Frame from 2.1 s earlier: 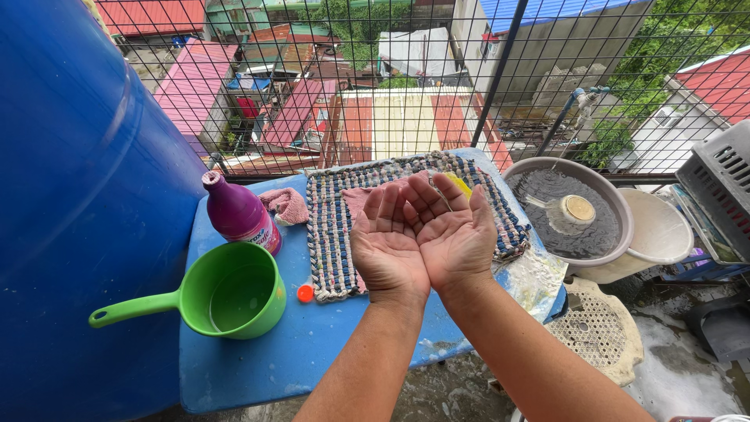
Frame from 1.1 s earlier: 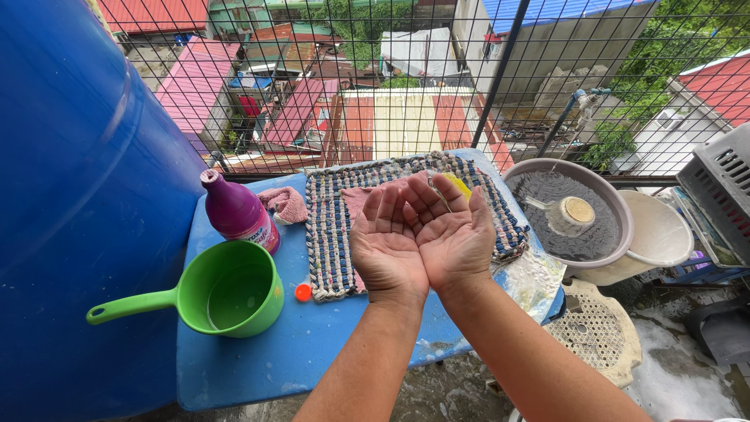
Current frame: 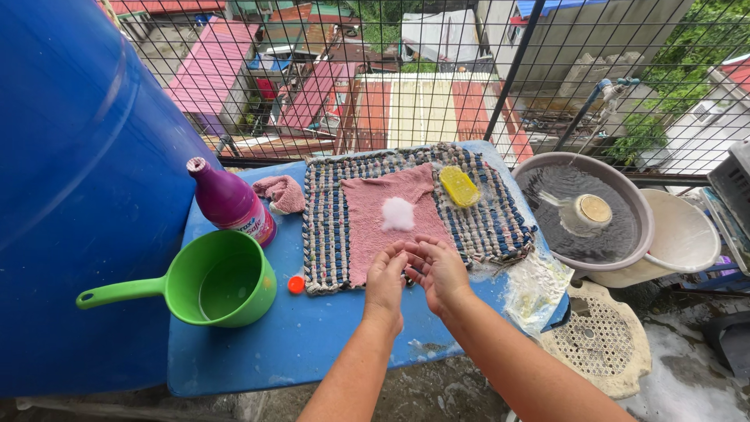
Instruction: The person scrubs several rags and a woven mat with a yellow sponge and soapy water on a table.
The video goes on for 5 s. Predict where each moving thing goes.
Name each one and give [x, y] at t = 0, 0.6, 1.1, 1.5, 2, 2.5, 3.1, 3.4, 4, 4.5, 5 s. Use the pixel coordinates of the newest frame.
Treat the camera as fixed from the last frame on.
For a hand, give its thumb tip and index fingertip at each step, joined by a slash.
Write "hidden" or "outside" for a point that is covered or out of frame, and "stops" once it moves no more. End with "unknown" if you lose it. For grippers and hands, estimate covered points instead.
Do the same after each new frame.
yellow scrub brush: [458, 186] [458, 186] [458, 186] [446, 181] [374, 219] [396, 191] [399, 196] [362, 222] [343, 225] [342, 216] [344, 201]
pink and green two-sided rag: [395, 220] [395, 220] [395, 220] [392, 213] [394, 212] [392, 193] [391, 200] [387, 217] [384, 215] stops
left hand: [402, 255]/[406, 246] [407, 253]/[410, 243] [388, 279]/[361, 264] [371, 269]/[365, 261] [357, 279]/[356, 276] [386, 244]/[371, 235] [372, 236]/[371, 229] [359, 271]/[356, 277] [348, 270]/[343, 268] stops
right hand: [423, 244]/[420, 237] [409, 243]/[409, 231] [435, 218]/[432, 200] [448, 202]/[453, 185] [387, 250]/[367, 235] [401, 222]/[396, 197] [410, 223]/[411, 196] [368, 263]/[356, 238] [352, 271]/[336, 252] [355, 251]/[336, 235] [354, 239]/[336, 221]

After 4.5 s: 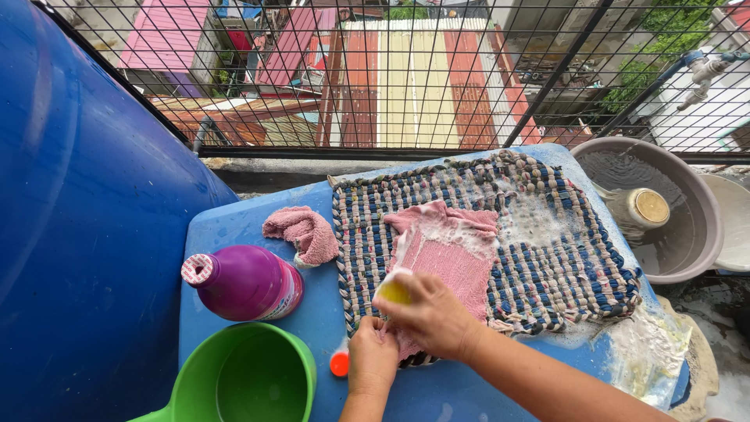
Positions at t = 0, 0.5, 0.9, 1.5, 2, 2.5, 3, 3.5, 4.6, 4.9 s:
yellow scrub brush: [396, 291] [398, 266] [452, 216] [456, 254] [461, 230] [449, 224] [472, 223] [466, 264] [412, 266] [430, 242]
pink and green two-sided rag: [441, 265] [444, 264] [437, 281] [439, 280] [438, 282] [439, 285] [439, 280] [436, 302] stops
left hand: [391, 328]/[384, 329] [390, 333]/[386, 327] [391, 333]/[384, 328] [390, 333]/[384, 326] [391, 334]/[383, 325] [394, 335]/[386, 325] [406, 343]/[398, 335] [416, 302]/[392, 290] [391, 326]/[389, 325] [392, 325]/[391, 323]
right hand: [402, 314]/[377, 296] [398, 295]/[374, 276] [449, 237]/[431, 216] [448, 275]/[437, 252] [455, 248]/[442, 228] [444, 246]/[429, 225] [467, 236]/[461, 216] [460, 287]/[451, 261] [408, 288]/[390, 269] [424, 262]/[412, 244]

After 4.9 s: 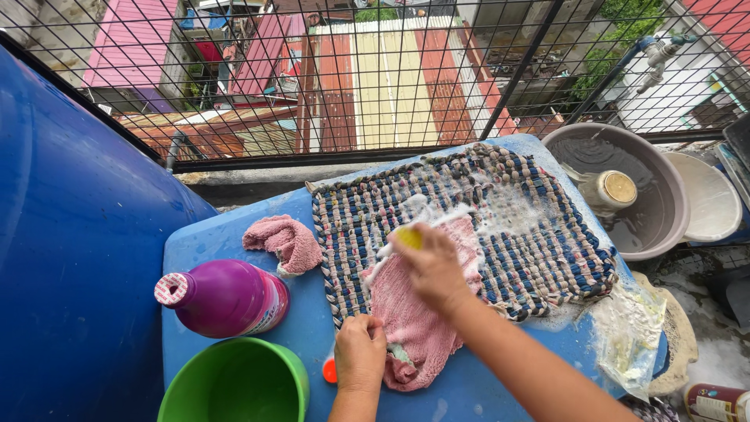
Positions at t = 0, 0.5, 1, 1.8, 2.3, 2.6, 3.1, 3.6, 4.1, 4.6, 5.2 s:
yellow scrub brush: [409, 239] [447, 217] [464, 210] [384, 286] [375, 291] [465, 207] [490, 206] [480, 276] [467, 316] [560, 216] [427, 238]
pink and green two-sided rag: [418, 301] [420, 301] [422, 298] [427, 287] [434, 282] [425, 296] [425, 296] [403, 316] [416, 303] [475, 285] [448, 298]
left hand: [378, 326]/[377, 324] [376, 326]/[374, 325] [375, 325]/[372, 324] [375, 326]/[372, 324] [375, 324]/[373, 321] [375, 325]/[372, 323] [365, 319]/[359, 319] [416, 271]/[413, 244] [424, 251]/[410, 246] [407, 285]/[386, 262] [375, 323]/[367, 319]
right hand: [404, 260]/[390, 243] [438, 233]/[426, 213] [455, 226]/[445, 204] [385, 307]/[368, 285] [376, 312]/[360, 291] [458, 223]/[450, 198] [478, 220]/[470, 199] [483, 275]/[462, 247] [476, 325]/[432, 302] [578, 229]/[531, 187] [426, 257]/[405, 241]

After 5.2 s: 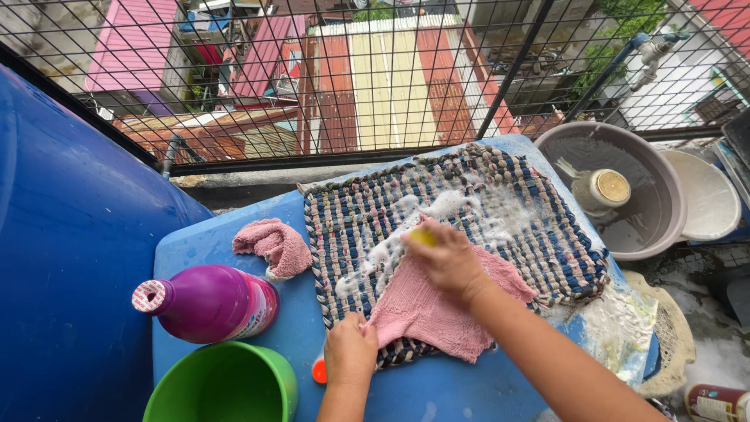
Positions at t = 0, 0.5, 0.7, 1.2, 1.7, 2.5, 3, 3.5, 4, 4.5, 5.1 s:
yellow scrub brush: [422, 238] [422, 236] [435, 216] [447, 199] [456, 201] [477, 219] [454, 221] [416, 263] [398, 287] [386, 291] [392, 276]
pink and green two-sided rag: [443, 298] [440, 296] [438, 296] [438, 290] [439, 290] [441, 272] [414, 268] [416, 263] [425, 259] stops
left hand: [370, 322]/[362, 319] [370, 324]/[363, 322] [371, 323]/[363, 321] [370, 322]/[362, 322] [371, 321]/[361, 319] [371, 269]/[389, 268] [378, 270]/[376, 262] [370, 313]/[359, 304] [373, 311]/[359, 303] [370, 312]/[359, 299] [377, 313]/[360, 302]
right hand: [421, 257]/[400, 240] [420, 255]/[401, 238] [426, 236]/[413, 218] [437, 220]/[426, 203] [442, 219]/[432, 201] [468, 225]/[462, 202] [445, 240]/[433, 222] [413, 283]/[393, 263] [397, 303]/[382, 277] [395, 305]/[376, 280] [396, 295]/[371, 273]

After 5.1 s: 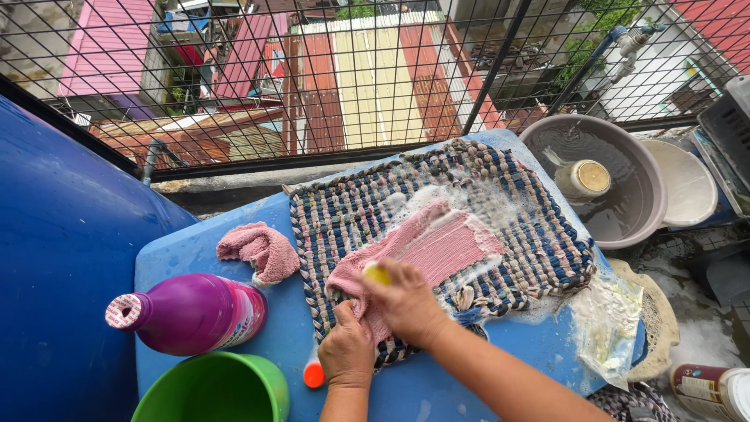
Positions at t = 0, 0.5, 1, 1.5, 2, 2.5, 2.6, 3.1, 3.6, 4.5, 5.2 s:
yellow scrub brush: [377, 275] [372, 289] [374, 282] [384, 269] [498, 213] [464, 237] [468, 235] [559, 210] [432, 242] [380, 217] [353, 301]
pink and green two-sided rag: [412, 256] [415, 250] [416, 246] [412, 247] [410, 256] [401, 252] [403, 252] [445, 270] [426, 260] [426, 266] [430, 260]
left hand: [364, 313]/[347, 303] [361, 311]/[345, 306] [360, 312]/[347, 299] [362, 311]/[348, 299] [362, 316]/[343, 296] [378, 295]/[357, 269] [376, 288]/[369, 264] [353, 278]/[340, 264] [390, 309]/[366, 304] [360, 340]/[352, 336] [356, 336]/[350, 337]
right hand: [383, 294]/[356, 273] [374, 310]/[355, 286] [372, 309]/[352, 286] [381, 292]/[365, 268] [490, 207]/[493, 179] [463, 252]/[478, 234] [463, 249]/[473, 232] [565, 204]/[537, 171] [424, 253]/[429, 208] [379, 240]/[360, 227] [373, 309]/[338, 302]

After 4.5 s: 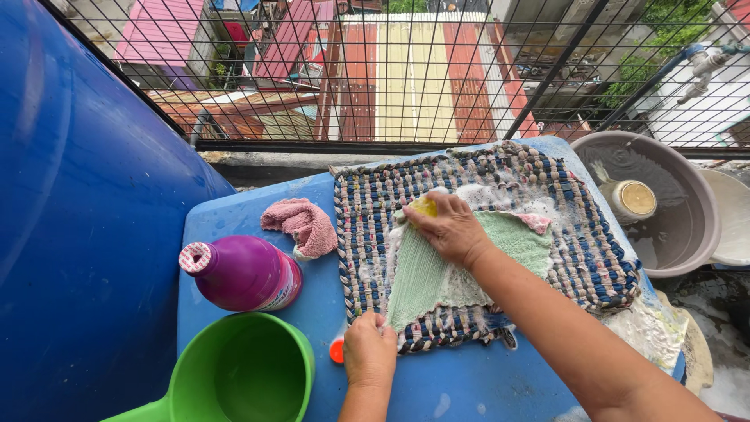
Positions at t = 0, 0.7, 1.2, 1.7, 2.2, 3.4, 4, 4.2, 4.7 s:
yellow scrub brush: [423, 209] [387, 287] [403, 252] [438, 246] [445, 230] [487, 241] [514, 206] [407, 261] [465, 223]
pink and green two-sided rag: [463, 264] [467, 259] [470, 262] [472, 262] [468, 260] [460, 269] [456, 282] [470, 268] [452, 280]
left hand: [387, 326]/[379, 321] [384, 321]/[377, 321] [388, 323]/[379, 321] [389, 325]/[380, 321] [387, 322]/[379, 317] [420, 268]/[411, 263] [384, 300]/[383, 290] stops
right hand: [419, 232]/[402, 215] [405, 298]/[372, 285] [403, 274]/[381, 259] [429, 278]/[418, 245] [434, 246]/[423, 228] [481, 246]/[476, 218] [504, 222]/[497, 200] [411, 283]/[391, 264] [454, 239]/[443, 220]

